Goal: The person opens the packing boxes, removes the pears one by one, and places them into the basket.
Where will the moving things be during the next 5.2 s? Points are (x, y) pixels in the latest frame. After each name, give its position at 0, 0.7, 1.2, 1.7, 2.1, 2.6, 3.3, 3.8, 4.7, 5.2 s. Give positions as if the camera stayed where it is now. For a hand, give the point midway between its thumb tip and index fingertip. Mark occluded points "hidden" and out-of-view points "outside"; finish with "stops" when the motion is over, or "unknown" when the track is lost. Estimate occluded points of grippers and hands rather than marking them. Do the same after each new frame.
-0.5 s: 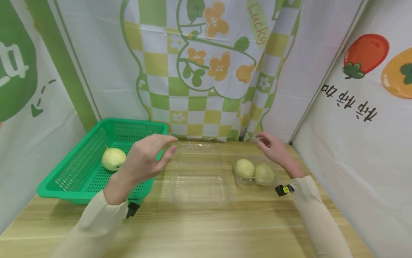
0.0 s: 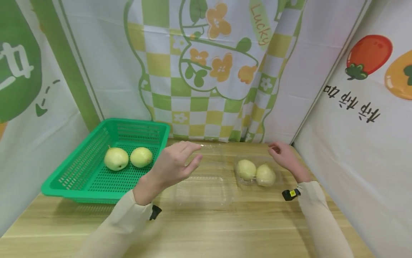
left hand: (198, 152) (224, 161) (243, 165) (254, 168) (257, 172) (253, 176) (254, 180) (256, 181) (261, 185) (264, 183)
right hand: (262, 147) (268, 153) (270, 159) (270, 164) (270, 168) (270, 167) (270, 169) (270, 170) (272, 176) (273, 177)

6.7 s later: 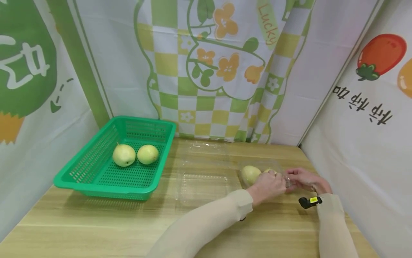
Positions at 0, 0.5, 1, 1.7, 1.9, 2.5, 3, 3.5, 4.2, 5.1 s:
left hand: (272, 180) (270, 178) (278, 180) (282, 184) (282, 184) (283, 177) (280, 178) (279, 182) (259, 174) (243, 142)
right hand: (276, 178) (275, 178) (275, 178) (277, 178) (277, 179) (276, 179) (274, 174) (270, 170) stops

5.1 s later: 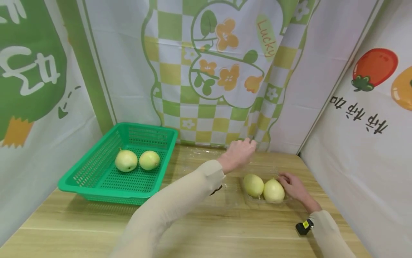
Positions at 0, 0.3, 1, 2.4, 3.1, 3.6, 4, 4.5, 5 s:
left hand: (243, 149) (239, 144) (226, 143) (152, 134) (120, 136) (101, 139) (91, 142) (92, 144) (98, 146)
right hand: (271, 175) (272, 175) (271, 176) (249, 161) (240, 169) (237, 171) (238, 173) (239, 176) (239, 181)

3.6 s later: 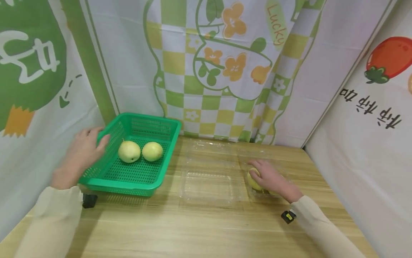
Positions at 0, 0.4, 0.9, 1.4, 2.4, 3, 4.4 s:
oblong yellow pear: (256, 179) (256, 179) (256, 179) (255, 177) (255, 174) (236, 158) (158, 148)
left hand: (103, 131) (93, 133) (94, 135) (100, 137) stops
right hand: (241, 165) (242, 167) (243, 170) (243, 175) (244, 173) (224, 157) (147, 148)

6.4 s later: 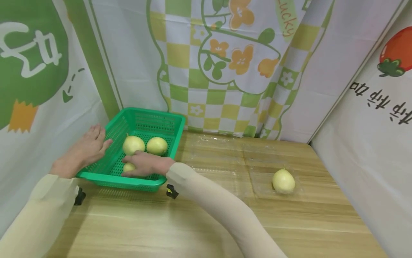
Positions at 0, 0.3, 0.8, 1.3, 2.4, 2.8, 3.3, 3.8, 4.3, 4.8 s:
right hand: (119, 168) (122, 162) (135, 151) (152, 151) (204, 152) (224, 150) (243, 156) (255, 163) (262, 171) (261, 174)

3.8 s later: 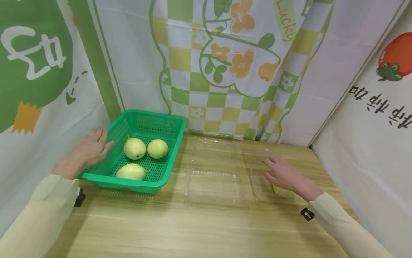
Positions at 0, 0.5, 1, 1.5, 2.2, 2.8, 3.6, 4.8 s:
round yellow pear: (283, 188) (283, 188) (283, 188) (279, 185) (275, 176) (266, 165) (224, 148) (156, 153)
right hand: (255, 165) (262, 174) (262, 177) (260, 181) (259, 172) (250, 160) (209, 145) (141, 148)

